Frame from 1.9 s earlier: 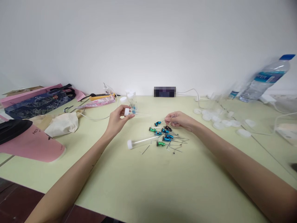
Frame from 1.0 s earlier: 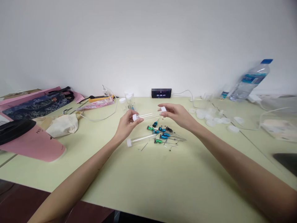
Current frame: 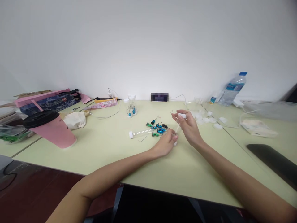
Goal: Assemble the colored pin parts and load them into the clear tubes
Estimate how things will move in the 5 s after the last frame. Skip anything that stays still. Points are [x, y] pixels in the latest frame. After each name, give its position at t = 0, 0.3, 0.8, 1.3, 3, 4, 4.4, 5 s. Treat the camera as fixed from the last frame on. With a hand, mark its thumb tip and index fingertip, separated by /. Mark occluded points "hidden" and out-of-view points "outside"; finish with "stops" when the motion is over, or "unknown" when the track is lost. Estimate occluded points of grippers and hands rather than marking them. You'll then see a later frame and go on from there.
clear tube with white caps on both ends: [179, 129] [186, 123] [230, 116] [218, 116] [224, 118] stops
clear tube with white end cap: [129, 108] [129, 108] hidden hidden hidden [149, 128] [149, 129] [153, 134]
clear tube with white end cap: [133, 106] [133, 106] [133, 106] [133, 106] hidden [156, 125] [157, 126] [162, 133]
left hand: [178, 136]/[178, 136] [173, 128]/[171, 129] [132, 110]/[122, 104] [133, 108]/[130, 106] unknown
right hand: [180, 115]/[178, 111] [184, 118]/[189, 104] [218, 115]/[231, 100] [209, 116]/[227, 100] [187, 126]/[180, 125] [203, 131]/[199, 129] [206, 131]/[204, 129] [216, 133]/[212, 134]

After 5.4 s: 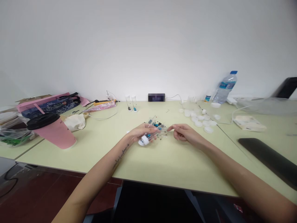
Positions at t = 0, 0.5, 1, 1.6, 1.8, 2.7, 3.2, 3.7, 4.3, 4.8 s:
clear tube with white end cap: [148, 136] [149, 137] [147, 138] [141, 129] [142, 128] [157, 126] [145, 117] [155, 124] [167, 126] [187, 121]
clear tube with white end cap: [155, 136] [157, 142] [155, 139] [141, 136] [142, 134] [157, 130] [146, 120] [165, 125] [194, 115] [206, 120]
left hand: [159, 130]/[159, 132] [161, 139]/[161, 140] [161, 136]/[159, 139] [144, 138]/[140, 135] [144, 138]/[139, 134] [159, 127]/[156, 127] [145, 119]/[147, 122] [169, 125]/[168, 121] [177, 118]/[171, 123] [191, 119]/[188, 116]
right hand: [173, 124]/[170, 131] [170, 134]/[164, 138] [168, 131]/[164, 136] [170, 129]/[169, 132] [169, 129]/[168, 129] [168, 132]/[162, 130] [167, 132]/[167, 135] [177, 121]/[172, 121] [201, 110]/[200, 105] unknown

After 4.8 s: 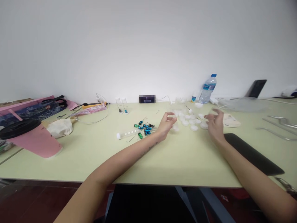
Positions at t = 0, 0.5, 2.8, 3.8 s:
clear tube with white end cap: [174, 121] [178, 115] hidden hidden
clear tube with white end cap: [190, 119] [199, 121] hidden hidden
clear tube with white end cap: [119, 105] [119, 105] [109, 102] [117, 108]
white plastic cap: hidden hidden [106, 95] [162, 106]
left hand: [177, 119]/[175, 116] [179, 122]/[179, 116] [116, 103]/[113, 101] [124, 105]/[119, 107]

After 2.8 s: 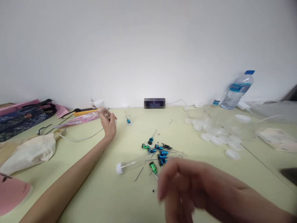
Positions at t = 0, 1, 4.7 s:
clear tube with white end cap: [104, 114] [117, 122] hidden
clear tube with white end cap: [127, 115] [127, 115] [133, 128]
blue pin part: [129, 121] [129, 121] [130, 137]
white plastic cap: [100, 103] [195, 128] [236, 155]
white plastic cap: [126, 106] [126, 106] [134, 116]
left hand: [115, 114]/[111, 111] [126, 115]/[120, 118] [138, 129]/[129, 127]

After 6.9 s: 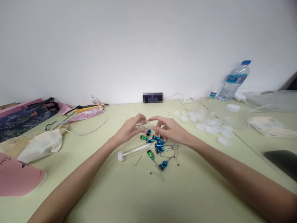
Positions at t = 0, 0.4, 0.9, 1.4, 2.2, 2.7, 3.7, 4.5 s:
clear tube with white end cap: [138, 127] [140, 130] [133, 121] [134, 122] [144, 129] [127, 118] [132, 120] [177, 110]
clear tube with white end cap: [142, 125] [143, 130] [136, 121] [137, 122] [147, 127] [129, 117] [141, 120] [181, 115]
black pin part: hidden hidden hidden hidden hidden [150, 124] [151, 130] [151, 130]
blue pin part: [138, 127] [144, 128] [151, 129] [144, 130] stops
left hand: [147, 131]/[146, 123] [148, 133]/[151, 126] [138, 124]/[143, 127] [135, 124]/[140, 120] [147, 132]/[153, 127] [126, 117]/[134, 114] [142, 119]/[141, 112] [167, 130]/[160, 109]
right hand: [153, 128]/[148, 122] [152, 132]/[149, 133] [161, 123]/[162, 127] [160, 129]/[161, 133] [148, 138]/[141, 135] [162, 117]/[161, 122] [154, 124]/[152, 118] [180, 108]/[178, 101]

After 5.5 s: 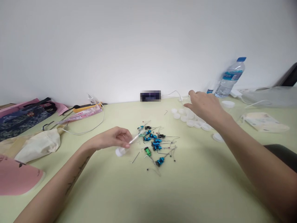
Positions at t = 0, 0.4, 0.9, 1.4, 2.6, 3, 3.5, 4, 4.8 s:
clear tube with white end cap: [130, 142] [133, 130] [131, 128] [147, 140] [179, 102] [181, 101] [178, 103] [165, 108] [142, 112]
left hand: [132, 147]/[132, 144] [132, 134]/[137, 130] [132, 131]/[134, 128] [150, 145]/[152, 136] [162, 167]/[164, 148] [144, 138]/[144, 131] [152, 154]/[149, 131] [142, 127]/[141, 120] [134, 131]/[137, 129]
right hand: [185, 105]/[192, 101] [185, 107]/[193, 101] [174, 101]/[174, 104] [155, 130]/[158, 132] [184, 94]/[183, 98] [185, 93]/[183, 93] [183, 96]/[181, 98] [166, 103]/[167, 108] [141, 111]/[143, 110]

